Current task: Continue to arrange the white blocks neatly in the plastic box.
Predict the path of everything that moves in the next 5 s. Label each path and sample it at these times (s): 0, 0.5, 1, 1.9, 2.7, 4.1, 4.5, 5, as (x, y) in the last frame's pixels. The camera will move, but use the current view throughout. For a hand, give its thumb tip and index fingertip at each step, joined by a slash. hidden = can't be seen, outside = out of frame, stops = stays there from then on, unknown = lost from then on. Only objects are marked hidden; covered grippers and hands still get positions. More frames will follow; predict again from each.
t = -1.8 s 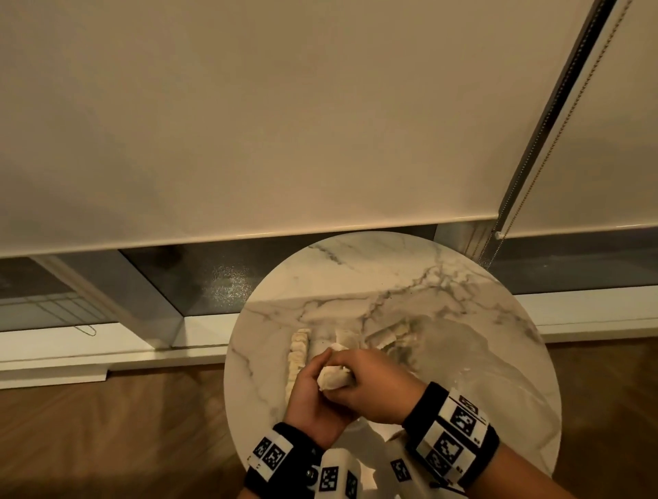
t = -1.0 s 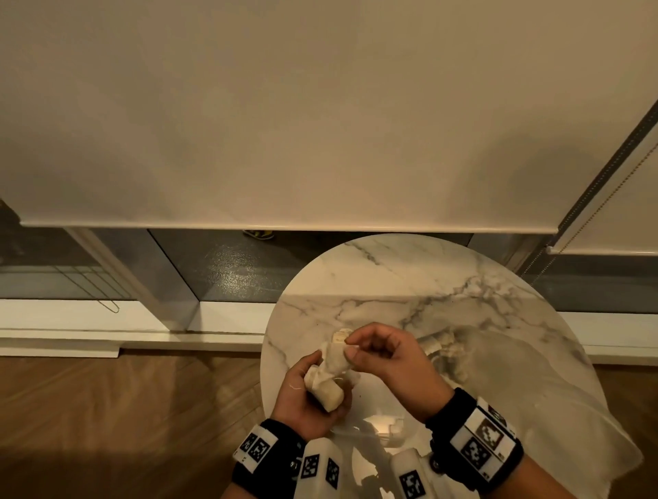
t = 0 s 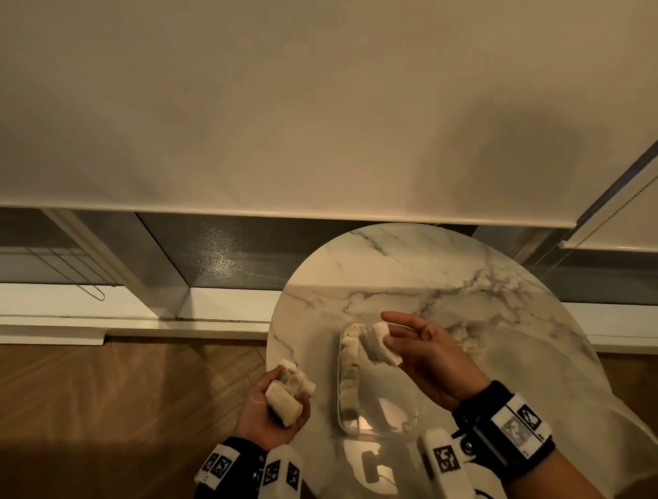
bunch of white blocks: (288, 396) (301, 377) (301, 370) (316, 367) (348, 369) (314, 367) stops
white block: (378, 345) (389, 343) (397, 372) (398, 343) (408, 337) hidden hidden hidden
left hand: (289, 367)/(300, 372) (305, 350)/(313, 355) (305, 346)/(314, 352) (319, 340)/(329, 348) (352, 340)/(369, 346) (317, 341)/(330, 348) stops
right hand: (388, 345)/(380, 316) (396, 338)/(392, 337) (407, 364)/(403, 362) (402, 328)/(406, 321) (367, 361)/(372, 367) (406, 347)/(405, 353) (416, 345)/(411, 347) (416, 341)/(414, 341)

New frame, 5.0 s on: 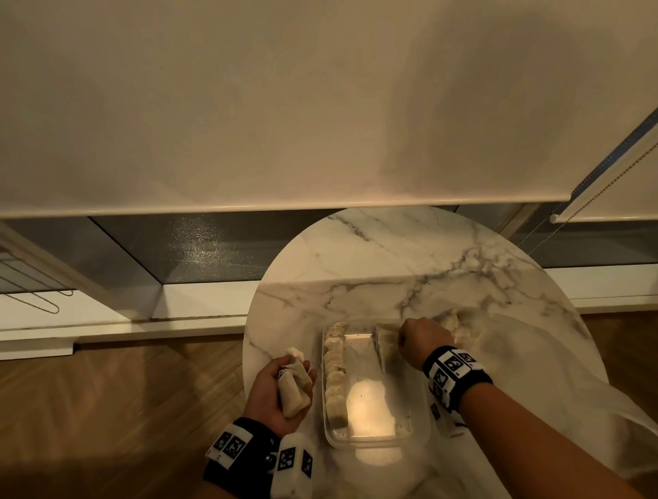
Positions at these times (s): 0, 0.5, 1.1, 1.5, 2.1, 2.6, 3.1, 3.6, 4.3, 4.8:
bunch of white blocks: (294, 386) (293, 391) (307, 394) (315, 383) (307, 380) (307, 393) (308, 393) (307, 392) (302, 394) (295, 403)
white block: hidden hidden hidden hidden (307, 399) (355, 371) (353, 368) (363, 367) (367, 373) (341, 413)
left hand: (295, 355)/(309, 362) (293, 360)/(308, 366) (308, 360)/(320, 367) (316, 355)/(333, 360) (306, 357)/(328, 363) (307, 362)/(317, 366) (307, 362)/(313, 364) (307, 363)/(313, 368) (297, 367)/(297, 369) (293, 378)/(296, 378)
right hand: (405, 338)/(403, 337) (406, 332)/(404, 334) (346, 370)/(348, 368) (310, 410)/(328, 397) (315, 404)/(316, 405) (357, 358)/(346, 347) (352, 356)/(346, 350) (355, 357)/(351, 352) (374, 366)/(372, 367) (358, 408)/(352, 407)

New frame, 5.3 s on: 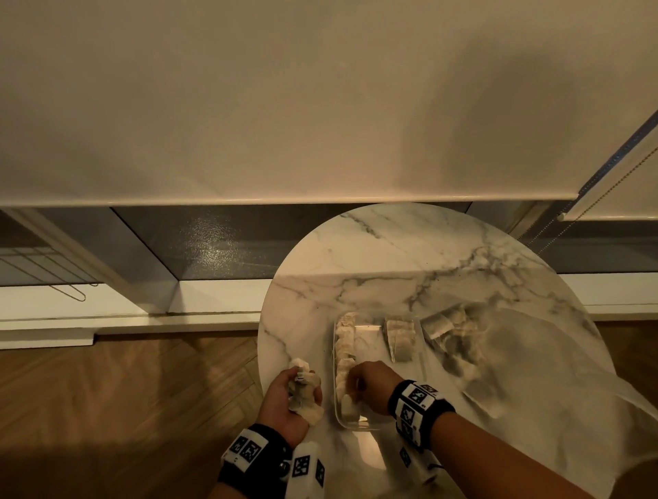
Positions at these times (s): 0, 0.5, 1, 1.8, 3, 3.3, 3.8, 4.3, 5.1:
bunch of white blocks: (304, 392) (299, 400) (319, 391) (315, 383) (304, 389) (304, 389) (318, 381) (334, 374) (305, 381)
white block: hidden hidden (319, 369) (363, 333) (363, 331) (366, 330) (371, 331) (360, 341) (371, 345)
left hand: (301, 369)/(303, 369) (298, 376)/(298, 377) (317, 358)/(337, 356) (317, 356)/(328, 363) (303, 363)/(315, 367) (304, 363)/(316, 369) (321, 353)/(332, 360) (336, 347)/(353, 348) (305, 356)/(315, 356)
right hand: (361, 393)/(352, 396) (349, 380)/(345, 381) (321, 377)/(325, 372) (370, 325)/(370, 327) (366, 322)/(365, 327) (368, 323)/(369, 327) (378, 333)/(377, 318) (367, 328)/(367, 327) (366, 334)/(365, 330)

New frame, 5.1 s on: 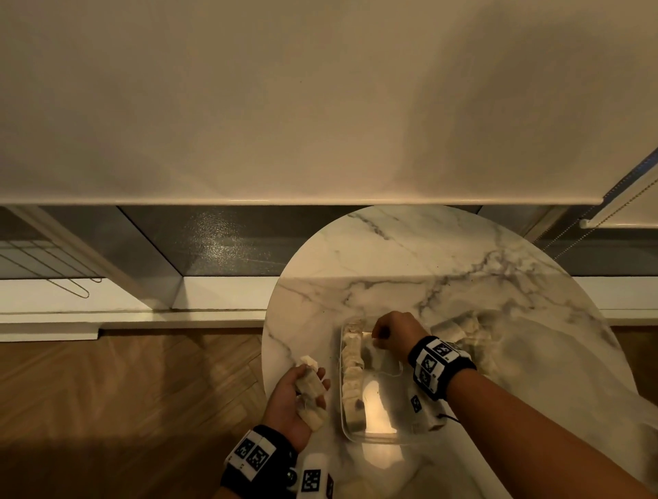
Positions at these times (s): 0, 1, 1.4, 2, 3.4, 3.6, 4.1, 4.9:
bunch of white blocks: (311, 392) (320, 383) (334, 378) (318, 359) (332, 356) (336, 360) (323, 363) (315, 365)
white block: (379, 355) (373, 334) (375, 328) stops
white block: hidden hidden (334, 406) (336, 392) (366, 357) (370, 365) (376, 356) (386, 349)
left hand: (311, 366)/(321, 366) (322, 357)/(331, 361) (337, 350)/(354, 357) (312, 343)/(324, 350) (354, 348)/(355, 350) (359, 357)/(358, 359) (342, 363)/(343, 362) (334, 358)/(334, 358)
right hand: (375, 343)/(373, 338) (376, 315)/(384, 309) (364, 349)/(367, 354) (341, 393)/(348, 381) (363, 349)/(359, 336) (366, 343)/(361, 341) (380, 354)/(378, 348) (383, 344)/(384, 344)

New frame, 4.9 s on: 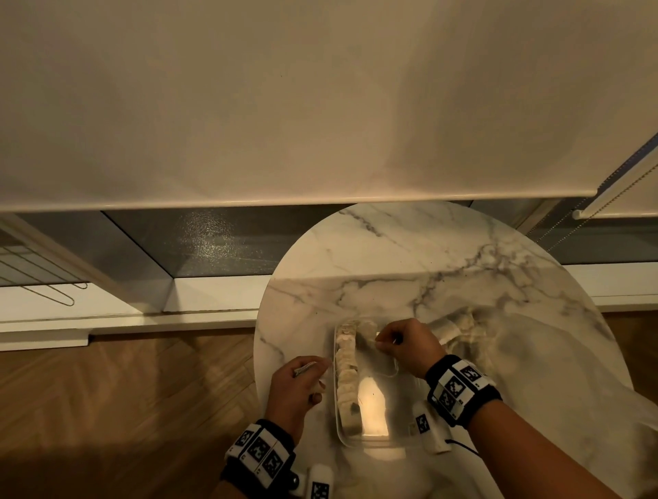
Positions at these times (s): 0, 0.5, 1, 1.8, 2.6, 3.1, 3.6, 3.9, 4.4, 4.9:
bunch of white blocks: (307, 371) (309, 386) (305, 386) (310, 377) (328, 378) (332, 381) hidden hidden hidden hidden
white block: (379, 352) (370, 351) (366, 339) stops
white block: hidden hidden hidden hidden hidden (335, 390) (369, 364) (372, 367) (364, 345) (364, 343)
white block: hidden hidden hidden hidden hidden hidden (333, 376) (330, 383) (312, 385) (298, 378)
left hand: (327, 362)/(327, 363) (317, 359)/(316, 361) (315, 359)/(313, 361) (300, 350)/(318, 360) (326, 366)/(334, 359) (321, 367)/(334, 360) (328, 370)/(338, 366) (324, 376)/(333, 372) (308, 379)/(315, 375) (295, 370)/(301, 367)
right hand: (377, 345)/(378, 346) (375, 344)/(372, 346) (375, 328)/(370, 329) (386, 331)/(382, 330) (344, 380)/(347, 373) (341, 390)/(347, 388) (371, 370)/(373, 349) (375, 378)/(378, 351) (375, 359)/(362, 354) (369, 331)/(369, 330)

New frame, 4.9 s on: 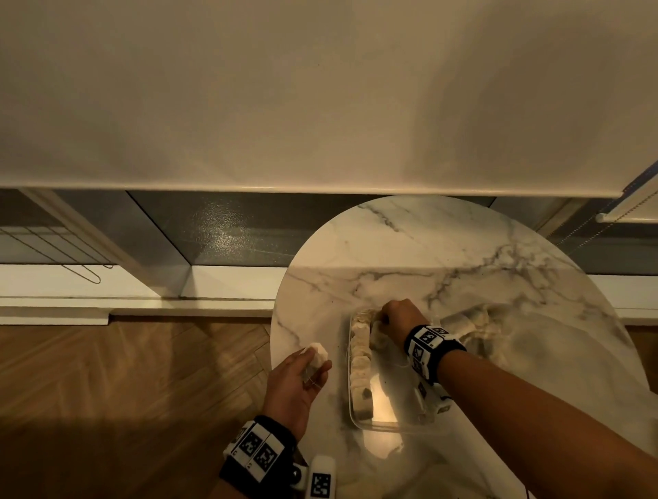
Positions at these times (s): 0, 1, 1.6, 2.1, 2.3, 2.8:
white block: (315, 359) (347, 349) (389, 359) (378, 335) (377, 335) (379, 343)
left hand: (312, 351)/(317, 349) (341, 338)/(359, 343) (319, 344)/(334, 347) (314, 355)/(330, 358) (312, 357)/(328, 359) (316, 362)/(329, 364)
right hand: (384, 321)/(384, 320) (353, 344)/(354, 341) (390, 354)/(391, 352) (386, 328)/(383, 327) (388, 326)/(384, 323) (380, 344)/(391, 339)

